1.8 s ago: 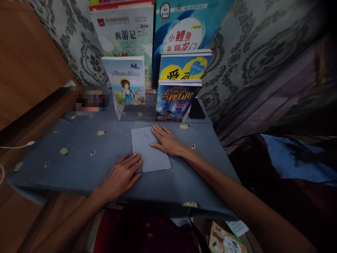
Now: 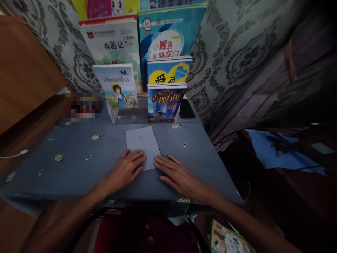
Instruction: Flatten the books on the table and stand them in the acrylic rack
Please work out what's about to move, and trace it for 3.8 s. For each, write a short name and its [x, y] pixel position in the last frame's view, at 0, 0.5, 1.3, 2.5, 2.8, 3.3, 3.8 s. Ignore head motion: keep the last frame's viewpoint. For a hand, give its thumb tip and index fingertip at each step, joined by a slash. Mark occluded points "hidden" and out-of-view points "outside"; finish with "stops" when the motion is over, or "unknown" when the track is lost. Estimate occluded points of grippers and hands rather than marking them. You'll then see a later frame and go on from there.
gray notebook: [143, 148] [143, 148] [147, 149] [146, 154] [146, 153] [145, 153] [149, 150]
left hand: [142, 166]/[146, 158] [130, 144]/[127, 131] [132, 150]/[137, 150] [129, 156]/[139, 156] [129, 157]/[142, 153] [131, 163]/[139, 149] [139, 160]/[144, 154]
right hand: [160, 178]/[151, 164] [152, 156]/[147, 144] [160, 144]/[152, 143] [145, 159]/[145, 142] [150, 183]/[145, 159] [151, 185]/[145, 160] [160, 170]/[153, 156]

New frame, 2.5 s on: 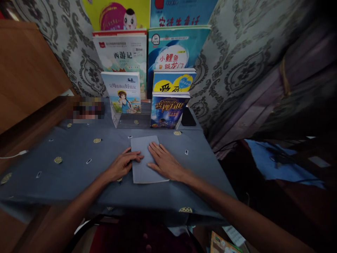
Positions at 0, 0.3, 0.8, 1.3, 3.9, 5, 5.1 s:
gray notebook: [148, 160] [147, 159] [147, 159] [151, 157] [138, 133] [121, 92] [122, 94]
left hand: [130, 161]/[140, 162] [130, 163]/[144, 158] [132, 168]/[141, 154] [141, 166]/[146, 160] [120, 125]/[130, 128] [99, 85]/[113, 92] [101, 87]/[113, 94]
right hand: [146, 165]/[147, 148] [151, 190]/[147, 165] [152, 192]/[147, 166] [162, 177]/[155, 162] [144, 137]/[146, 128] [133, 100]/[132, 99] [133, 101]/[133, 101]

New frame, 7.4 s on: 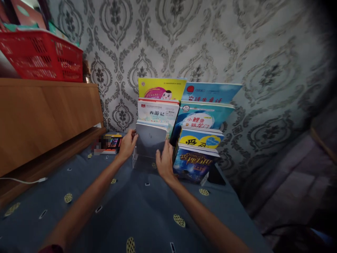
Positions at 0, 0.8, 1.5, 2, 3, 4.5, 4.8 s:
red and black book: [108, 143] [108, 143] [109, 143] [107, 149] [113, 191] [171, 233] [172, 233]
left hand: [137, 134]/[137, 134] [135, 140]/[136, 137] [119, 149]/[117, 144] [116, 156]/[116, 151] [118, 212]/[122, 199] [155, 228]/[156, 203] [157, 220]/[157, 199]
right hand: [159, 150]/[164, 138] [159, 153]/[164, 141] [153, 191]/[152, 174] [153, 192]/[149, 179] [151, 192]/[144, 185] outside/[180, 247] outside/[179, 246]

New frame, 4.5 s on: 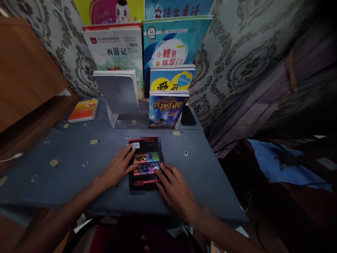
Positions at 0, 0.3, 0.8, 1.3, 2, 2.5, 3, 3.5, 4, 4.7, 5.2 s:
red and black book: [145, 164] [146, 163] [150, 162] [150, 163] [151, 160] [150, 162] [149, 161] [151, 162] [152, 159] [149, 151] [150, 151]
left hand: [136, 164]/[136, 149] [137, 159]/[137, 146] [137, 151]/[139, 144] [149, 149]/[153, 143] [155, 145]/[162, 141] [155, 147]/[160, 142] [155, 157]/[163, 153] [160, 182]/[168, 175] [163, 189]/[169, 178] [167, 169]/[169, 160] [166, 169]/[172, 164]
right hand: [157, 181]/[154, 170] [157, 175]/[153, 170] [153, 159]/[149, 150] [156, 156]/[151, 146] [157, 150]/[155, 138] [161, 148]/[155, 139] [162, 148]/[155, 140] [161, 147]/[155, 139] [161, 149]/[154, 142] [173, 171]/[166, 159] [174, 176]/[165, 164]

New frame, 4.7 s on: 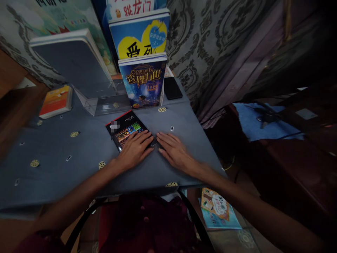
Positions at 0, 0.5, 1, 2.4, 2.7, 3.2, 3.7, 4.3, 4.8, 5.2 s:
red and black book: [130, 134] [131, 134] [131, 135] [128, 139] [129, 138] [132, 134] [134, 132] [132, 133] [130, 142] [125, 141]
left hand: [153, 148]/[154, 138] [151, 148]/[157, 142] [144, 155]/[153, 149] [118, 175]/[129, 166] [120, 173]/[131, 165] [148, 153]/[153, 145] [152, 148]/[158, 139] [151, 149]/[155, 138] [127, 154]/[135, 145] [115, 169]/[121, 158]
right hand: [159, 149]/[152, 139] [160, 153]/[151, 144] [161, 153]/[152, 145] [141, 175]/[132, 155] [151, 164]/[146, 145] [155, 157]/[152, 141] [155, 160]/[152, 143] [156, 157]/[151, 143] [150, 172]/[143, 160] [129, 171]/[120, 159]

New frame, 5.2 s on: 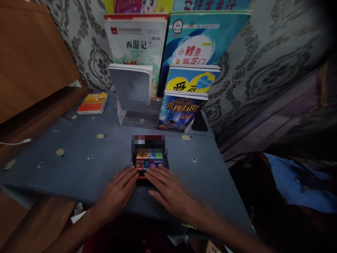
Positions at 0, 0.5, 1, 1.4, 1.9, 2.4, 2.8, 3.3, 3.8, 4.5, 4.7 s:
red and black book: [150, 158] [150, 158] [151, 159] [152, 159] [149, 161] [148, 168] [149, 198] [148, 214] [156, 156] [153, 158] [152, 158]
left hand: [132, 184]/[141, 174] [131, 182]/[141, 175] [131, 183]/[142, 174] [135, 180]/[144, 171] [146, 162]/[148, 147] [146, 170]/[148, 153] [142, 205]/[148, 180] [138, 218]/[147, 193] [135, 165]/[141, 157] [135, 153]/[138, 148] [139, 147]/[142, 140]
right hand: [149, 191]/[141, 175] [130, 167]/[124, 155] [142, 145]/[144, 133] [151, 159]/[153, 143] [152, 166]/[153, 148] [151, 179]/[152, 158] outside/[151, 198] [171, 228]/[152, 220] [170, 168]/[164, 168] [166, 163]/[166, 161] [162, 160]/[160, 159]

